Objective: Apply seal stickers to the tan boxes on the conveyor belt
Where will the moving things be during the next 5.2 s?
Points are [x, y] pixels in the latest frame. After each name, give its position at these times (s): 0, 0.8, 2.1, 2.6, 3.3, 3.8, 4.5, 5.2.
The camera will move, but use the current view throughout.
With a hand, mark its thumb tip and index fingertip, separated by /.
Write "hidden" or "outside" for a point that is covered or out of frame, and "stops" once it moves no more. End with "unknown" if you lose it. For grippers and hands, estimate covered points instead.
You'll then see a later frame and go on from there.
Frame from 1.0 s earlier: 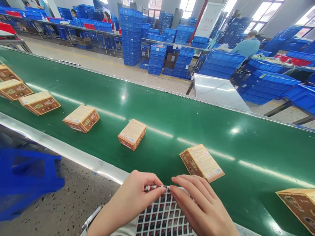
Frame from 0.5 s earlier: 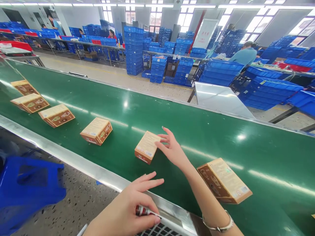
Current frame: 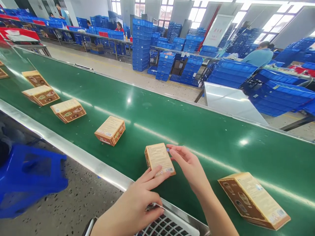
sheet of seal stickers: [165, 225] outside outside [175, 225] [177, 230] outside outside [174, 226]
tan box: [159, 160] [174, 168] outside stops
tan box: [110, 130] [110, 130] [110, 130] [110, 130] [174, 159] [184, 164] [270, 210] [270, 210]
left hand: [155, 207]/[160, 215] [180, 228]/[181, 229] [178, 218]/[173, 226] [165, 202]/[163, 210] [173, 207]/[172, 210] [182, 219]/[183, 221] [193, 213]/[192, 217] [170, 193]/[157, 209]
right hand: [170, 149]/[167, 152] [183, 157]/[184, 158] [192, 215]/[185, 220] [191, 178]/[187, 171] [181, 149]/[179, 154] [190, 154]/[188, 159] [212, 189]/[207, 184] [189, 206]/[181, 210]

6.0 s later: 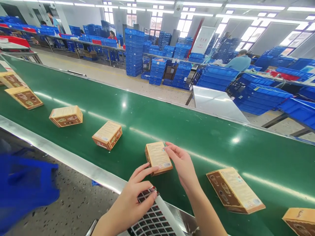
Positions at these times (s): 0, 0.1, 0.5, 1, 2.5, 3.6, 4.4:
sheet of seal stickers: [150, 216] [153, 220] [162, 230] [182, 228] [150, 219] [175, 219] [137, 197]
tan box: [158, 157] [160, 158] [166, 162] [263, 204] stops
tan box: [107, 135] [107, 135] [107, 135] [107, 135] [153, 154] [270, 201] [270, 201]
left hand: [153, 191]/[152, 202] [156, 193]/[155, 205] [167, 205]/[168, 214] [172, 201]/[171, 214] [155, 189]/[154, 200] [169, 198]/[169, 207] [136, 169]/[133, 178]
right hand: [166, 146]/[164, 150] [166, 147]/[164, 152] [174, 152]/[174, 157] [193, 167]/[190, 165] [161, 142]/[160, 146] [180, 181]/[176, 179] [182, 177]/[177, 168]

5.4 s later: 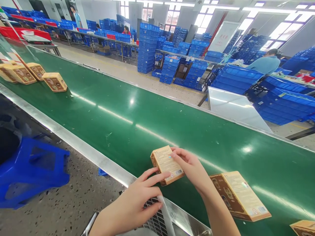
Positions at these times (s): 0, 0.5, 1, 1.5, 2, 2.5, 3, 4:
sheet of seal stickers: [158, 218] [167, 226] [174, 220] [171, 218] outside outside outside outside
tan box: [167, 164] [176, 171] [184, 176] stops
left hand: [156, 204]/[160, 211] [165, 213]/[171, 221] [170, 205]/[170, 209] [166, 209]/[158, 174] [158, 219]/[152, 225] outside outside outside
right hand: [171, 151]/[172, 159] [181, 159]/[180, 164] [205, 170]/[203, 168] [182, 231]/[181, 210] outside outside outside outside

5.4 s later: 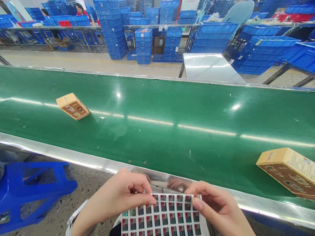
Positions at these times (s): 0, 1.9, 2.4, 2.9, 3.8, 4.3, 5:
sheet of seal stickers: [162, 216] [177, 205] [174, 205] [173, 205] [163, 196] [159, 190] [146, 199]
tan box: [73, 106] [73, 106] [73, 106] [73, 106] [73, 106] [73, 106] [162, 120]
left hand: [156, 199]/[148, 207] [158, 183]/[154, 194] [166, 197]/[166, 184] [162, 183]/[166, 187] [154, 178]/[154, 182] [152, 172]/[154, 178] [168, 217]/[171, 212]

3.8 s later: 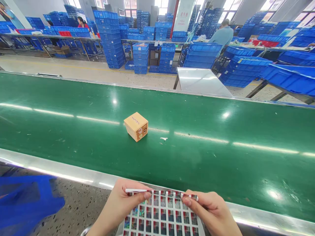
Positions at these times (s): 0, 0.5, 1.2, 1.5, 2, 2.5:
sheet of seal stickers: [161, 213] [157, 206] [143, 218] [153, 217] [166, 215] [166, 218]
tan box: [136, 127] [136, 127] [161, 132] [159, 167] [164, 156] [160, 163]
left hand: [152, 193]/[151, 196] [150, 186]/[151, 193] outside/[170, 231] unknown
right hand: [180, 194]/[184, 220] [190, 185]/[182, 183] [158, 141]/[171, 117] [161, 162]/[158, 133] [178, 147]/[175, 143] [172, 150]/[168, 150]

